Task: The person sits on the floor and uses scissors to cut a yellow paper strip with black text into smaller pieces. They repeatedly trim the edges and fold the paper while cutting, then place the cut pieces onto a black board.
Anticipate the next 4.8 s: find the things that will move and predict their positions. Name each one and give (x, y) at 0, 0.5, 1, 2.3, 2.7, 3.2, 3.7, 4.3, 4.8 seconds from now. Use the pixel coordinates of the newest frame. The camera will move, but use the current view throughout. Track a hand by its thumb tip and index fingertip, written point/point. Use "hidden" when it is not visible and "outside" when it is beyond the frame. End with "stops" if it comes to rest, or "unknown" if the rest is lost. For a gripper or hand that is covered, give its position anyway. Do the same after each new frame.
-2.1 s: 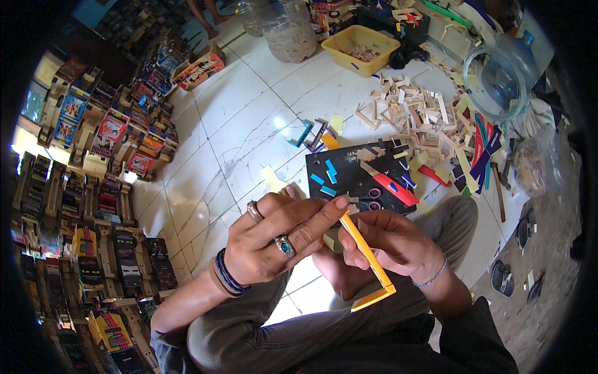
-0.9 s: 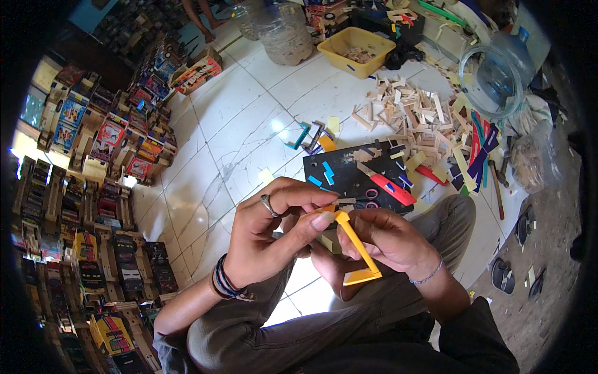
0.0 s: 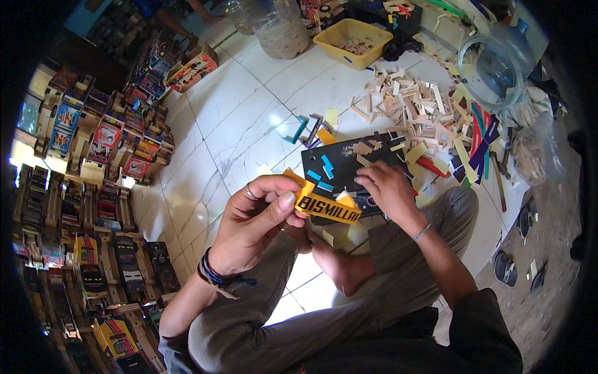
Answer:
yellow U-shaped piece with black text: (327, 207) (291, 185) (282, 193) (279, 186) (275, 184) (275, 181) (291, 186) (275, 200) (280, 194)
scissors with black and pink handles: (363, 196) (361, 194) (350, 188) (309, 211) (308, 208) (312, 204) (348, 173) (358, 183) (355, 184)
left hand: (282, 204)/(294, 184) (268, 193)/(260, 163) (266, 210)/(251, 190) (259, 209)/(248, 180) (261, 207)/(248, 179) (264, 201)/(250, 174) (263, 202)/(250, 173) (250, 195)/(235, 162) (267, 208)/(241, 158)
right hand: (359, 185)/(362, 175) (375, 200)/(377, 189) (362, 204)/(354, 206) (322, 238)/(344, 209) (320, 237)/(343, 210) (326, 226)/(348, 208) (343, 190)/(364, 165) (367, 188)/(372, 175) (357, 183)/(361, 179)

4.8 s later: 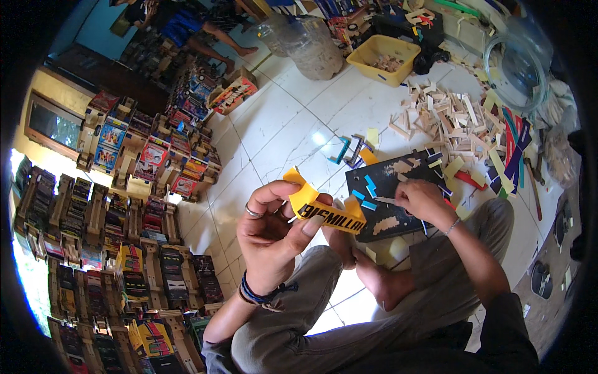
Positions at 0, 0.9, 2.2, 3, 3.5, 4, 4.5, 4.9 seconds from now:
yellow U-shaped piece with black text: (327, 214) (334, 210) (348, 224) (350, 253) (353, 254) (358, 248) stops
left hand: (315, 226)/(293, 184) (324, 223)/(307, 177) (338, 232)/(337, 196) (366, 230)/(369, 209) (369, 226)/(374, 208) (368, 223)/(372, 206) (367, 223)/(371, 206) (365, 220)/(374, 204)
right hand: (398, 201)/(402, 196) (350, 232)/(359, 215) (385, 199)/(385, 185) (385, 230)/(382, 218) (387, 227)/(382, 215) (388, 215)/(380, 211) (387, 224)/(381, 208) (391, 227)/(385, 213)

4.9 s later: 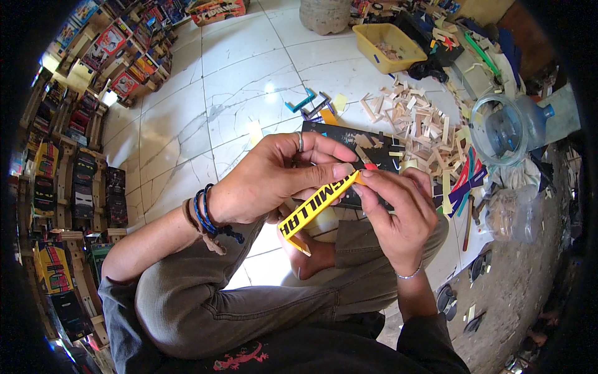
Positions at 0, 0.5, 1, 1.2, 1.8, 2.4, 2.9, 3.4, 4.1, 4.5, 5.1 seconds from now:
yellow U-shaped piece with black text: (318, 203) (320, 205) (321, 205) (316, 206) (311, 171) (305, 159) (308, 159) (317, 166) (321, 163) (320, 163) (322, 159)
scissors with black and pink handles: hidden hidden hidden hidden (345, 170) (352, 179) (351, 209) (341, 214) (346, 214) (353, 218) (355, 222)
left hand: (340, 172)/(351, 160) (337, 170)/(354, 163) (339, 167)/(352, 161) (336, 170)/(346, 162) (306, 132)/(327, 120) (296, 126)/(313, 107) (291, 132)/(302, 116) (305, 150)/(311, 126) (315, 158)/(321, 131) (315, 160)/(322, 135) (309, 165)/(319, 142)
right hand: (358, 191)/(363, 174) (361, 192)/(363, 174) (362, 191)/(357, 177) (360, 192)/(352, 175) (346, 182)/(351, 170) (356, 190)/(361, 183) (351, 244)/(346, 227) (329, 260)/(338, 231) (340, 266)/(351, 247) (349, 266)/(356, 250) (354, 267)/(356, 251)

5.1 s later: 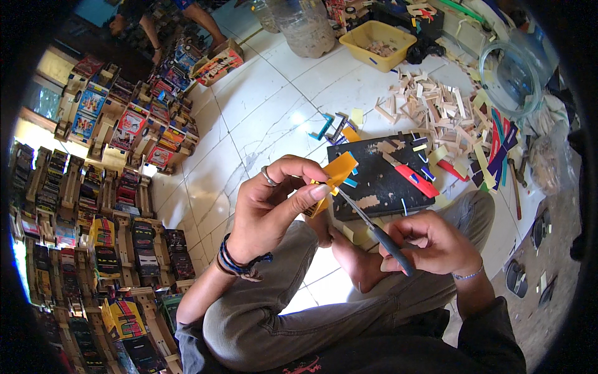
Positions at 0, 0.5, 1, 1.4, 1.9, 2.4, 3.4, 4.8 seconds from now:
yellow U-shaped piece with black text: (328, 185) (323, 197) (325, 205) (331, 215) (345, 229) (345, 223) (351, 223) (415, 208)
scissors with black and pink handles: (376, 230) (383, 187) (379, 191) stops
left hand: (319, 193)/(322, 172) (313, 184)/(319, 159) (320, 188)/(323, 160) (331, 200)/(333, 176) (346, 198)/(347, 179) (340, 191)/(353, 171) (338, 187)/(351, 170) (353, 216)/(360, 170)
right hand: (387, 271)/(387, 255) (391, 195)/(400, 187) (381, 170)/(377, 164) (371, 198)/(359, 180) (378, 196)/(377, 186) (378, 187)/(372, 171) (379, 198)/(362, 170) (385, 194)/(372, 174)

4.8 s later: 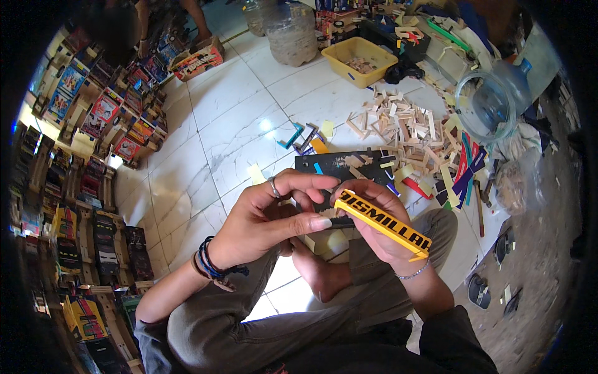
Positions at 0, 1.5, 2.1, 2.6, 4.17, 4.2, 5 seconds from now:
yellow U-shaped piece with black text: (383, 222) (349, 246) (347, 255) (345, 258) (337, 254) (338, 253) (336, 217)
scissors with black and pink handles: (346, 203) (346, 203) (346, 203) (346, 203) (373, 216) (374, 218) (362, 207)
left hand: (322, 227)/(332, 182) (325, 246)/(334, 223) (322, 246)/(334, 228) (319, 245)/(330, 227) (319, 261)/(327, 238) (319, 259)/(327, 237) (318, 203)/(317, 194)
right hand: (354, 207)/(342, 187) (358, 234)/(358, 222) (359, 230)/(357, 229) (354, 233)/(352, 223) (373, 244)/(365, 243) (379, 246)/(366, 246) (367, 229)/(386, 195)

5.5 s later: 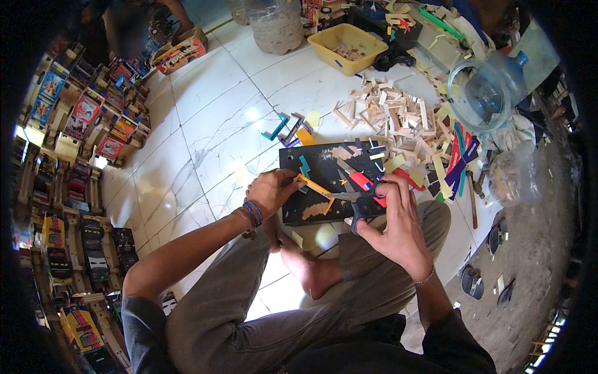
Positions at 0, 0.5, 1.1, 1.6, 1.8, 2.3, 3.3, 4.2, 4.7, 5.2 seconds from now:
yellow U-shaped piece with black text: (316, 188) (328, 200) (328, 200) (328, 200) (328, 200) (328, 200) (306, 182) (333, 175) (328, 182) (324, 203)
scissors with black and pink handles: (359, 196) (360, 201) (358, 202) (357, 202) (355, 207) (365, 194) (331, 176) (343, 168) (351, 185) (349, 185)
left hand: (300, 184)/(294, 177) (320, 195)/(315, 170) (321, 195)/(308, 167) (321, 205)/(322, 175) (317, 205)/(318, 175) (291, 183)/(292, 190) (292, 213)/(300, 204) (307, 230)/(316, 211) (296, 200)/(303, 199) (306, 205)/(302, 178)
right hand: (361, 222)/(380, 189) (368, 222)/(387, 192) (365, 222)/(383, 194) (365, 224)/(383, 194) (359, 227)/(377, 197) (369, 216)/(389, 192) (319, 191)/(330, 171) (332, 182)/(352, 169) (329, 199)/(363, 178) (325, 206)/(339, 186)

